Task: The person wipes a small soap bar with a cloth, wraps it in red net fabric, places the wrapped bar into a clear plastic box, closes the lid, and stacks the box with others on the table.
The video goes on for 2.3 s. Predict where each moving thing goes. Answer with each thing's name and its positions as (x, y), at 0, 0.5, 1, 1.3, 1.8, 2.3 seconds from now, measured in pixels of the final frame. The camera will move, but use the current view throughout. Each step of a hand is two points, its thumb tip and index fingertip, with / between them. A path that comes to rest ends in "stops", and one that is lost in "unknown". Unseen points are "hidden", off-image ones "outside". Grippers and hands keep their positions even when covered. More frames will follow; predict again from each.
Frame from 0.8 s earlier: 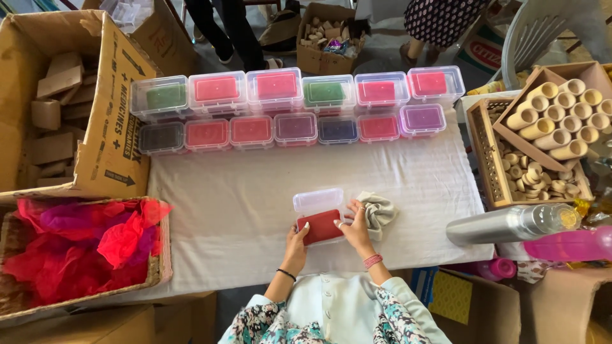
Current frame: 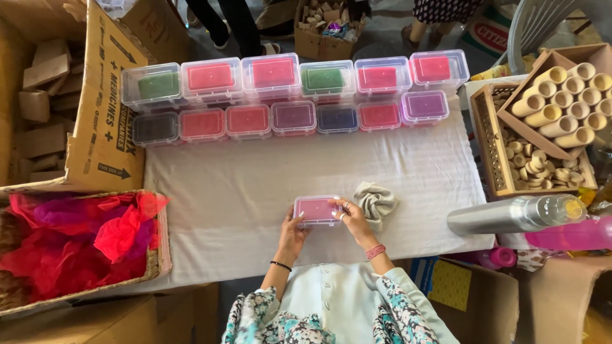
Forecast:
clear plastic box with red soap bar: (317, 211) (316, 212) (315, 211) (318, 202) (354, 120) (340, 110)
left hand: (301, 216)/(297, 203) (300, 217)/(294, 203) (299, 216)/(294, 204) (304, 213)/(295, 200) (308, 228)/(296, 205) (308, 225)/(297, 204)
right hand: (334, 215)/(329, 203) (328, 230)/(325, 201) (328, 230)/(325, 202) (330, 219)/(329, 197) (363, 139)/(367, 122) (351, 137)/(357, 117)

